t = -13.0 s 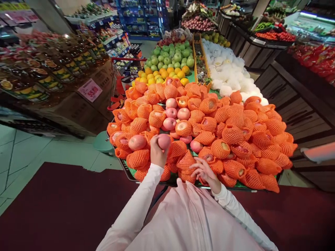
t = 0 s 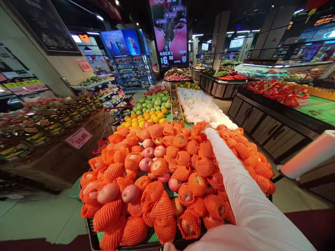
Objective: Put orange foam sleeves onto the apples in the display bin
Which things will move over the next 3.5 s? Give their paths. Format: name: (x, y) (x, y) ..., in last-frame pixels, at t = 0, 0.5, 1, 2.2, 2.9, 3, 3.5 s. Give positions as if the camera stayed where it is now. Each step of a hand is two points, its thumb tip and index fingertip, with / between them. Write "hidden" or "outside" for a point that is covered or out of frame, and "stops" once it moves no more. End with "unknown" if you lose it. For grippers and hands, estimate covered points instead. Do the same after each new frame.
orange foam sleeve: hidden hidden (220, 135) outside outside outside outside

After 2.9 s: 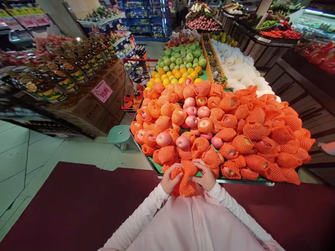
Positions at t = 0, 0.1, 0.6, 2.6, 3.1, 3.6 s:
red apple: (183, 142) (183, 142) (183, 142) (184, 161) (174, 160) (180, 163)
orange foam sleeve: (185, 178) (180, 180) (176, 188) (180, 162) (172, 164) (177, 166)
left hand: (183, 173)/(183, 171) (174, 174)/(175, 172) (171, 187)/(176, 178) (172, 153)/(175, 154) unknown
right hand: (188, 177)/(189, 166) (181, 178)/(184, 170) (186, 179)/(192, 178) unknown

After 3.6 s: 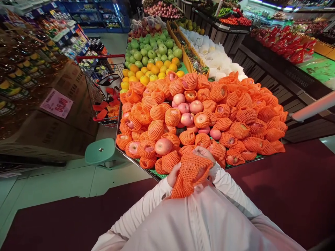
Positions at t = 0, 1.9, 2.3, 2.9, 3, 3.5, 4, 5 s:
red apple: (194, 169) (193, 180) (186, 171) (178, 129) stops
red apple: (163, 146) (163, 146) (163, 146) (163, 146) (163, 146) (164, 145) (168, 145) (188, 162)
orange foam sleeve: hidden hidden hidden (169, 167) (169, 168) (201, 150) (214, 151) (214, 164)
orange foam sleeve: (191, 174) (191, 180) (184, 172) (178, 131) stops
left hand: (182, 161)/(190, 161) (193, 198)/(186, 170) (182, 187)/(178, 168) (169, 178)/(168, 167) (164, 175)/(164, 165) (170, 151)/(164, 141) (174, 152)/(165, 139) (199, 177)/(200, 169)
right hand: (192, 150)/(196, 154) (202, 175)/(190, 173) unknown

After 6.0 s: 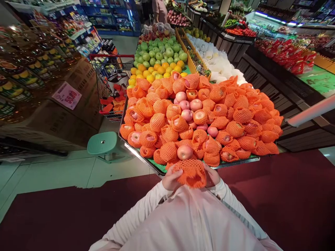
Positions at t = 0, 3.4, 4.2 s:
red apple: (185, 152) (208, 152) (212, 155)
orange foam sleeve: (191, 173) (209, 155) (211, 158)
right hand: (203, 163)/(192, 165) (215, 152)/(204, 147) (207, 139)/(202, 142)

